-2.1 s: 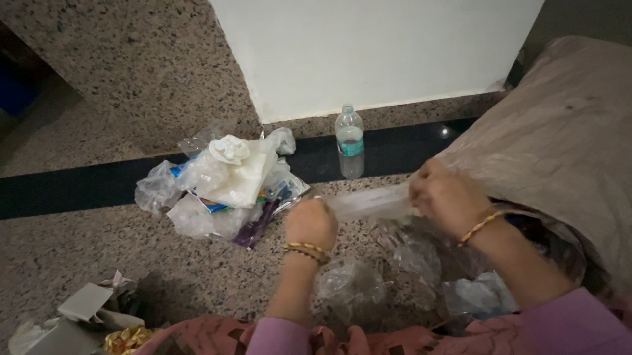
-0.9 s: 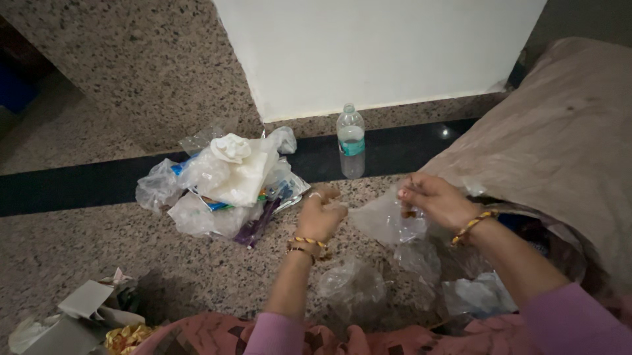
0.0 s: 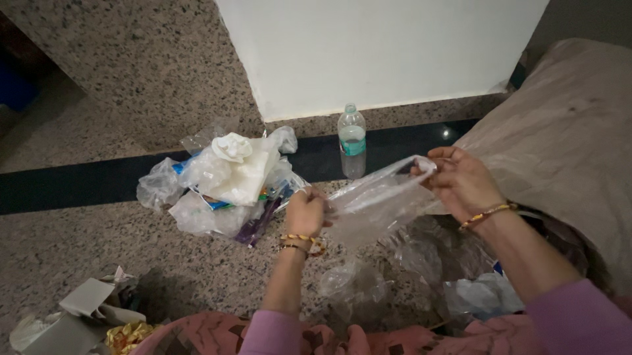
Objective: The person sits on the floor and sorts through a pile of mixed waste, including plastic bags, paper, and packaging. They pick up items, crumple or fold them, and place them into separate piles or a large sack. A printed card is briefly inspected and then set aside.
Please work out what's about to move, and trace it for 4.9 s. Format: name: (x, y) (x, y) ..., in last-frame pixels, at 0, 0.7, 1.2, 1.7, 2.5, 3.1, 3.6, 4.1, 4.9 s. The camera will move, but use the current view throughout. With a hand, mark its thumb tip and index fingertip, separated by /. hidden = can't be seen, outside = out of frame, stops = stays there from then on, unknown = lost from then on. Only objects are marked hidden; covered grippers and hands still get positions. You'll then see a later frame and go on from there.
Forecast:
clear flat plastic bag: (377, 200) (380, 211) (383, 201) (378, 201) (345, 208) (359, 200) (364, 199) (367, 213) (363, 208)
left hand: (321, 199)/(327, 198) (347, 212)/(347, 205) (334, 192)/(318, 176) (301, 180)/(315, 177) (329, 202)/(328, 194) (357, 200)/(368, 196) (360, 211)/(365, 201) (352, 216)/(359, 198) (359, 211)/(352, 186)
right hand: (431, 176)/(430, 155) (401, 215)/(417, 191) (401, 200)/(411, 199) (408, 193)/(406, 191) (397, 203)/(385, 166) (372, 225)/(372, 220) (372, 215)/(373, 190) (382, 208)/(376, 203) (372, 212)/(367, 197)

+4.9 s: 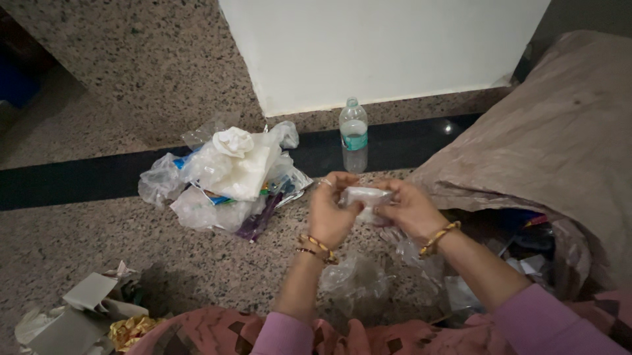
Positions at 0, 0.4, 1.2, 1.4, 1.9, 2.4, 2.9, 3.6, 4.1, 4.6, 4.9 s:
clear flat plastic bag: (366, 202) (364, 194) (343, 189) (331, 181) (255, 153) (200, 129) (205, 133) (210, 144) stops
crumpled clear plastic wrapper: (411, 254) (411, 254) (411, 254) (411, 254) (411, 254) (411, 254) (411, 254) (411, 254) (411, 254) (411, 254) (444, 261)
left hand: (362, 205)/(355, 180) (360, 196)/(345, 179) (348, 191)/(336, 181) (335, 192)/(328, 179) (242, 153)/(226, 155) (200, 142)/(185, 129) (217, 156)/(188, 145) (256, 170)/(241, 149) (369, 232)/(358, 200) (416, 280)/(412, 239) (439, 293)/(432, 256)
right hand: (375, 207)/(370, 191) (376, 194)/(377, 190) (361, 202)/(359, 178) (346, 200)/(347, 182) (281, 168)/(276, 154) (221, 151)/(214, 131) (229, 159)/(222, 140) (261, 175)/(250, 152) (372, 225)/(361, 197) (418, 272)/(413, 240) (454, 291)/(454, 274)

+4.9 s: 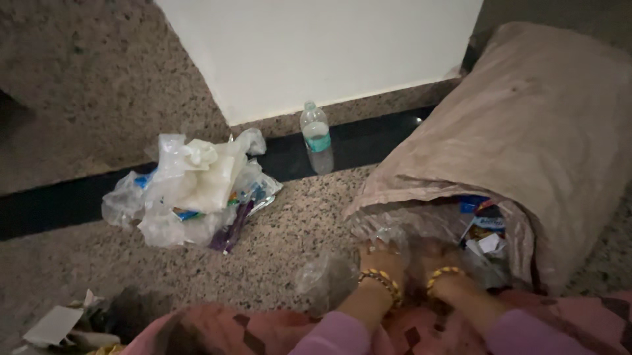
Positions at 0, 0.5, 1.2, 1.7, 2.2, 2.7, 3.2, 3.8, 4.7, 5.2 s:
printed saree card: hidden hidden hidden hidden (478, 269) (417, 225) (376, 225) (352, 209) (341, 197) (338, 192)
blue and black packaging piece: hidden hidden (472, 298) (408, 263) (392, 251) (376, 238) (373, 257) stops
crumpled white scrap: (481, 268) (381, 234) (391, 249) (362, 231) (362, 225) hidden hidden hidden hidden hidden
crumpled clear plastic wrapper: (387, 240) (360, 232) (370, 237) (373, 246) (324, 241) (321, 238) (322, 227) (321, 232) (321, 243) (321, 243)
left hand: (400, 273)/(391, 241) (375, 252)/(357, 223) (355, 229)/(350, 230) (351, 235)/(348, 234) (357, 243)/(353, 242) (351, 241)/(346, 236) (368, 240)/(363, 217) (348, 212)/(346, 205) (320, 205)/(324, 196) (310, 199)/(307, 188)
right hand: (417, 271)/(417, 256) (382, 240)/(381, 232) (457, 281)/(470, 267) (396, 238)/(404, 225) (466, 263)/(471, 261) (412, 213)/(413, 210) (376, 204)/(370, 201) (356, 219)/(352, 188) (363, 188)/(359, 190) (358, 197)/(359, 185)

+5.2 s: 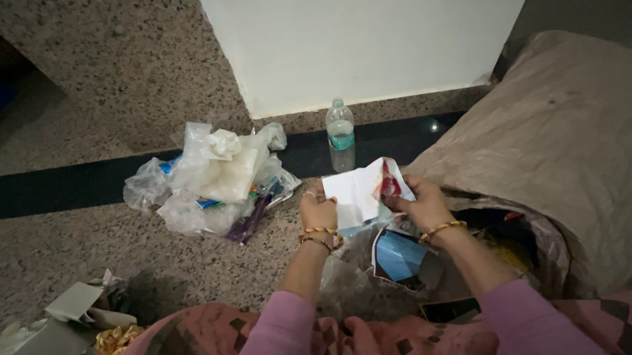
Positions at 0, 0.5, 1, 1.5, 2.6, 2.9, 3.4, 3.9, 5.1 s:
printed saree card: (363, 195) (356, 198) (369, 216) (372, 190) (376, 179) (376, 179) (379, 178) (380, 176) (354, 161)
left hand: (333, 199)/(330, 189) (320, 198)/(315, 182) (357, 201)/(351, 183) (335, 193)/(329, 190) (349, 207)/(338, 173) (348, 206)/(341, 168) (365, 215)/(347, 165) (357, 220)/(347, 165) (329, 202)/(310, 146)
right hand: (386, 201)/(387, 189) (390, 197)/(388, 198) (383, 202)/(380, 191) (383, 198)/(400, 181) (401, 184)/(399, 184) (401, 185)/(397, 183) (406, 182)/(405, 181) (405, 178)/(403, 182) (382, 205)/(386, 201)

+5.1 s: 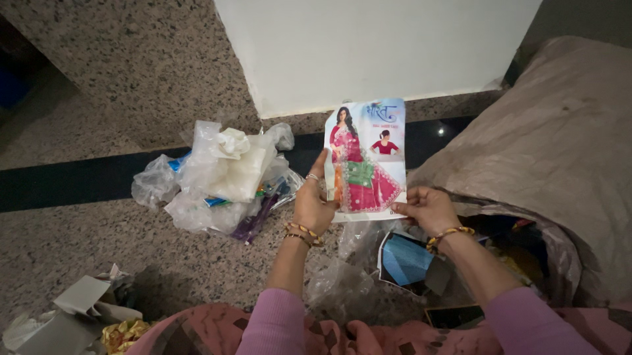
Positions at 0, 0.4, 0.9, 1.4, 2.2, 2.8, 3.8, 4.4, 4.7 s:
printed saree card: (366, 161) (366, 160) (365, 160) (358, 186) (358, 195) (362, 199) (369, 195) (364, 206) (365, 199)
left hand: (340, 202)/(324, 145) (339, 203)/(321, 147) (337, 204)/(321, 148) (344, 193)/(334, 186) (336, 186)/(338, 185) (339, 187)/(341, 185) (347, 211)/(344, 198) (323, 202)/(337, 197) (316, 179)/(334, 191)
right hand: (394, 207)/(398, 203) (395, 207)/(399, 204) (393, 207)/(399, 205) (388, 216)/(394, 216) (380, 220)/(381, 201) (381, 224)/(377, 202) (385, 214)/(385, 195) (406, 185)/(388, 188) (387, 202)/(400, 171)

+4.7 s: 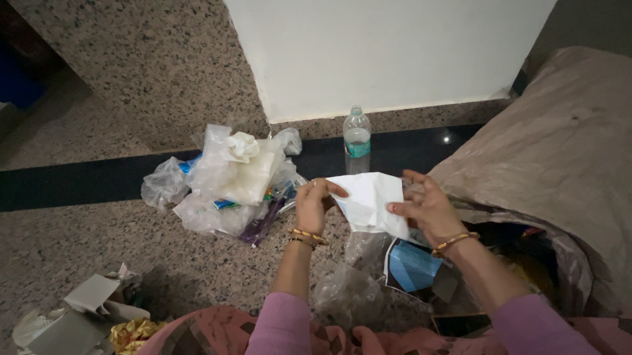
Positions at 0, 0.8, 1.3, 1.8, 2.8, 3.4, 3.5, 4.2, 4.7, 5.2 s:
printed saree card: (370, 203) (376, 210) (362, 214) (361, 225) (332, 212) (302, 205) (286, 208) (57, 274) (17, 338) (31, 334)
left hand: (322, 182)/(339, 194) (340, 204)/(357, 189) (358, 196)/(352, 186) (356, 208)/(360, 213) (322, 206)/(315, 199) (286, 207)/(281, 204) (274, 213)/(257, 200) (53, 298)/(1, 266) (23, 354)/outside outside
right hand: (392, 206)/(405, 176) (392, 207)/(407, 175) (376, 227)/(380, 197) (372, 217)/(366, 197) (342, 208)/(344, 205) (322, 205)/(319, 206) (306, 208)/(303, 207) (127, 291)/(112, 265) outside outside/(21, 351)

